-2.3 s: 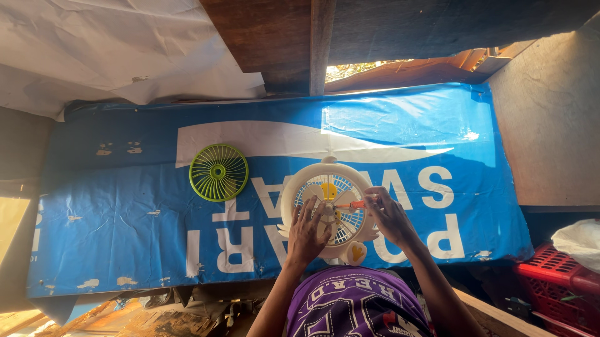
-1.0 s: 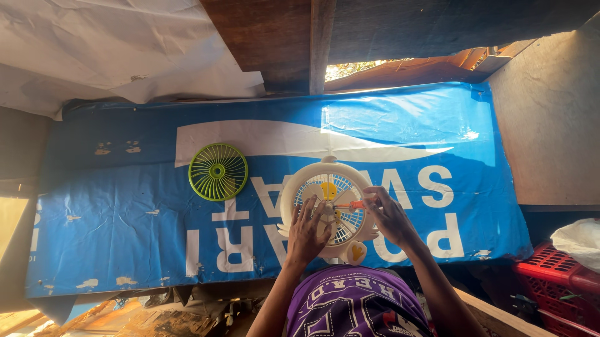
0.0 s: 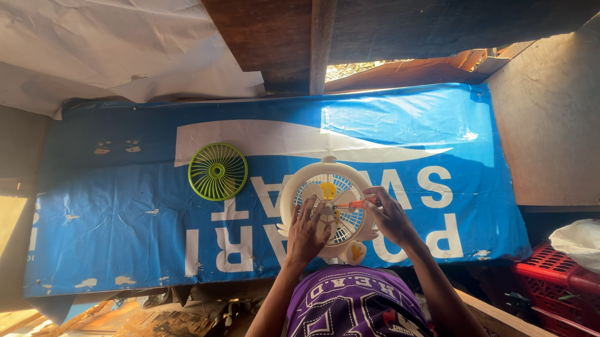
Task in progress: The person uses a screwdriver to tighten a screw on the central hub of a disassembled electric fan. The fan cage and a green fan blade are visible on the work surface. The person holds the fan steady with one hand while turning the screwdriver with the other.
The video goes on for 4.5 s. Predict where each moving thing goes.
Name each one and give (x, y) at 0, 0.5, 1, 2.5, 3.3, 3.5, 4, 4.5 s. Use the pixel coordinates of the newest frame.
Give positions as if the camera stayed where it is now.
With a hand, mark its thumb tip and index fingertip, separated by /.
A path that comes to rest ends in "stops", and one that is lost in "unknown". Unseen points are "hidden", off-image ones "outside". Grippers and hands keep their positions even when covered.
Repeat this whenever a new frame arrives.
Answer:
left hand: (328, 229)/(323, 203) (329, 228)/(323, 202) (328, 229)/(323, 202) (330, 216)/(327, 200) stops

